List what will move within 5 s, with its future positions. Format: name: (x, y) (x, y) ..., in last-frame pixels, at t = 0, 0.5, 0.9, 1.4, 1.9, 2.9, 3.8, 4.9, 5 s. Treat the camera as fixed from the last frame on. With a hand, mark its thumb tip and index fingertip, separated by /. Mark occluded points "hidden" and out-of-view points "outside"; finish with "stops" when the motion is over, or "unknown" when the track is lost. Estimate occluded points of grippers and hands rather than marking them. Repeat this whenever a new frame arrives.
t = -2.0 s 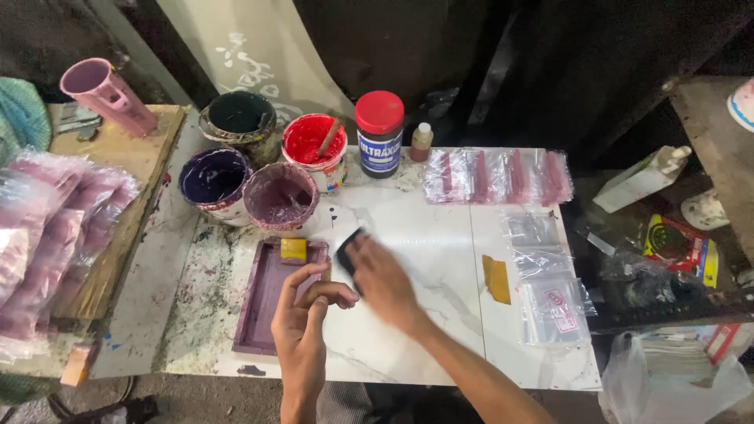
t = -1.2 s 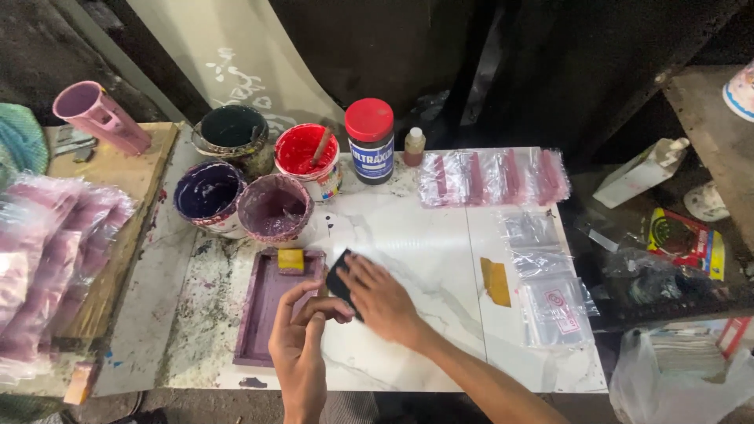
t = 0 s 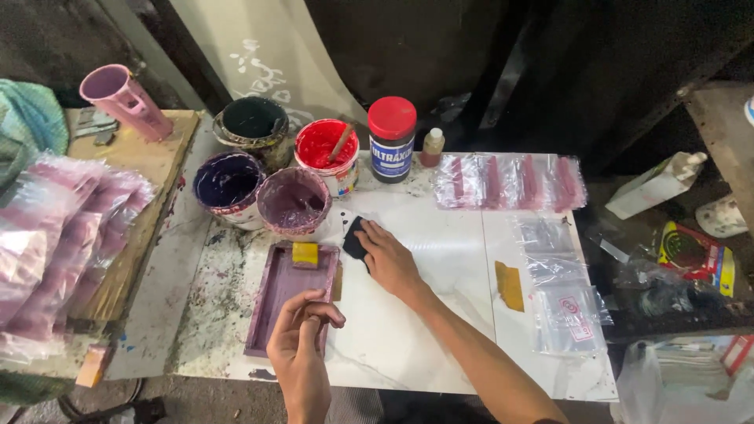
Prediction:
black cloth: (357, 240) (432, 295) (446, 270) (385, 217) (383, 213) (392, 210) stops
clear plastic bag strip: hidden hidden hidden hidden hidden (568, 313) (543, 309) (471, 278) (472, 292)
left hand: (315, 316)/(323, 295) (334, 309)/(342, 291) (364, 305)/(372, 286) (362, 309)/(370, 290) (346, 311)/(353, 291) (439, 300)/(450, 290) (484, 286)/(482, 279) (477, 356)/(488, 386) (465, 326)/(507, 354)
right hand: (369, 252)/(357, 232) (448, 319)/(432, 285) (444, 277)/(456, 250) (382, 225)/(365, 206) (379, 218)/(361, 201) (545, 271)/(544, 266) (505, 291)/(501, 275) (523, 299)/(505, 280) (515, 304)/(496, 281)

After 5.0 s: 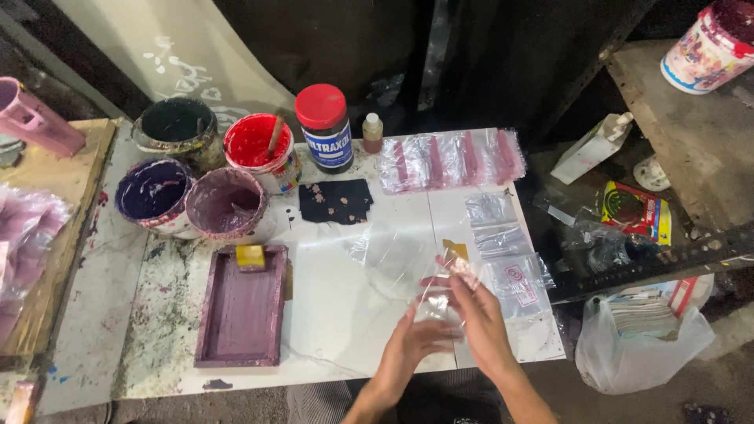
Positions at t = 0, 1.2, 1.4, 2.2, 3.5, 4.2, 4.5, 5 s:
clear plastic bag strip: (415, 273) (372, 265) (371, 267) (369, 271) stops
left hand: (411, 307)/(454, 328) (314, 284)/(283, 262) (312, 287)/(289, 268) (303, 290)/(295, 284) (298, 299)/(293, 292) stops
right hand: (453, 280)/(437, 259) (434, 269)/(450, 241) (437, 275)/(442, 259) (437, 278)/(433, 265) (444, 280)/(440, 266) stops

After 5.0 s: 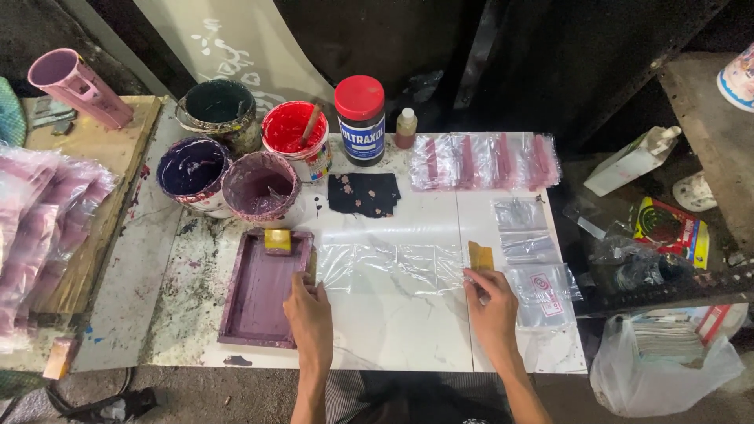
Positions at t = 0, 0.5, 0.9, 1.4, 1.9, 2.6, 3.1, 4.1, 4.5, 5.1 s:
left hand: (320, 289)/(313, 277) (321, 287)/(313, 278) (322, 286)/(313, 278) (321, 287)/(314, 277) (319, 292)/(303, 279) (360, 278)/(354, 250) (353, 287)/(360, 250) (463, 284)/(454, 253) (468, 279)/(460, 248) (385, 284)/(399, 264)
right hand: (466, 285)/(463, 271) (466, 284)/(465, 269) (467, 283)/(464, 268) (467, 284)/(465, 268) (474, 282)/(471, 267) (412, 280)/(418, 248) (431, 290)/(428, 257) (485, 279)/(492, 252) (489, 280)/(494, 253) (410, 297)/(416, 264)

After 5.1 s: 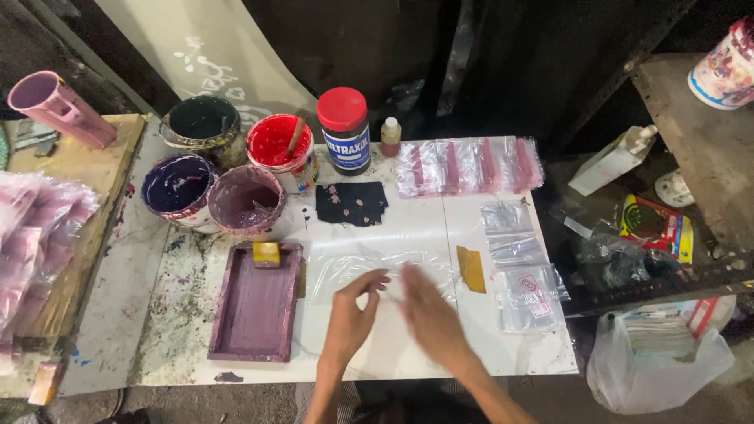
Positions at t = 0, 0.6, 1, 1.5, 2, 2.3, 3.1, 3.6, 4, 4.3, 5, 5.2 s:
left hand: (373, 290)/(387, 271) (367, 286)/(376, 266) (450, 329)/(445, 294) (460, 302)/(458, 275) (440, 283)/(428, 254) (370, 284)/(362, 257) (313, 308)/(314, 286) (310, 311)/(315, 297) (313, 307)/(320, 293) (328, 299)/(333, 268) (335, 286)/(322, 263) (331, 286)/(321, 263)
right hand: (399, 302)/(404, 269) (384, 349)/(369, 320) (474, 285)/(459, 271) (474, 282)/(459, 267) (466, 287)/(457, 263) (416, 282)/(425, 252) (325, 293)/(324, 263) (313, 309)/(305, 282) (343, 306)/(341, 272) (354, 322)/(336, 309) (376, 304)/(360, 277) (367, 327)/(354, 293)

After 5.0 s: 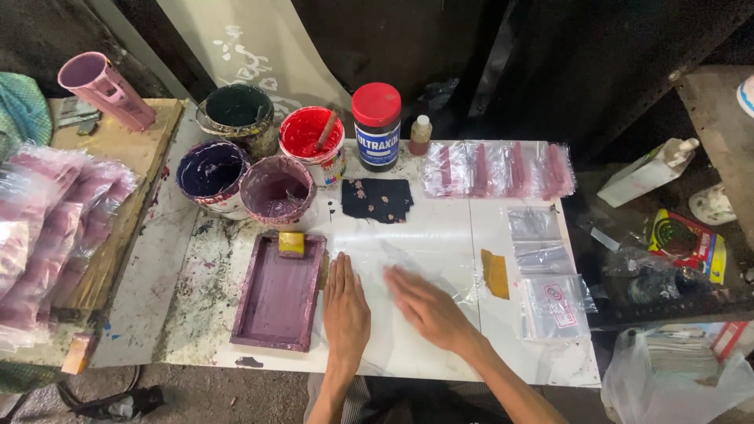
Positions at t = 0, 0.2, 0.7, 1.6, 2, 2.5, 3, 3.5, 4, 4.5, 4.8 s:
left hand: (358, 280)/(346, 257) (354, 280)/(344, 257) (357, 278)/(343, 255) (363, 270)/(348, 247) (363, 272)/(345, 248) (406, 291)/(399, 259) (409, 294)/(398, 259) (415, 297)/(401, 260) (419, 297)/(403, 258) (411, 290)/(399, 257) (390, 271)/(376, 244)
right hand: (399, 302)/(385, 274) (389, 323)/(377, 289) (392, 340)/(373, 320) (403, 333)/(393, 302) (410, 314)/(416, 275) (437, 299)/(463, 270) (421, 304)/(437, 271) (436, 299)/(463, 269) (437, 298)/(473, 267) (421, 291)/(431, 258) (432, 285)/(451, 256)

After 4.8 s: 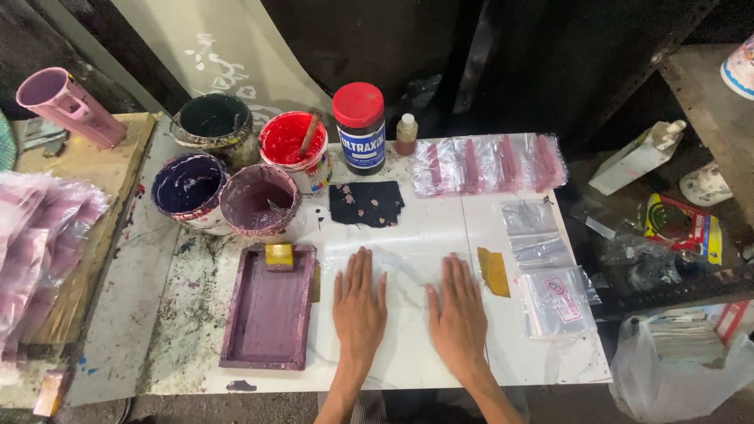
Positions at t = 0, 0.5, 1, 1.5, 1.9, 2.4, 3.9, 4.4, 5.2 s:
purple screen printing frame: (269, 306) (269, 306) (269, 306) (269, 306) (274, 303) (283, 305) (337, 284) stops
yellow squeegee: (279, 256) (279, 256) (279, 256) (279, 256) (279, 256) (283, 256) (338, 236) stops
left hand: (384, 278)/(367, 250) (373, 287)/(362, 260) (367, 281)/(341, 258) (356, 282)/(327, 259) (236, 298)/(228, 287) (237, 307)/(249, 296) (285, 296)/(296, 278) stops
right hand: (430, 290)/(446, 257) (418, 293)/(428, 259) (437, 291)/(449, 259) (438, 285)/(452, 258) (325, 319)/(322, 291) (310, 327)/(308, 309) (370, 308)/(371, 281) (388, 299)/(383, 277) (370, 323)/(371, 295)

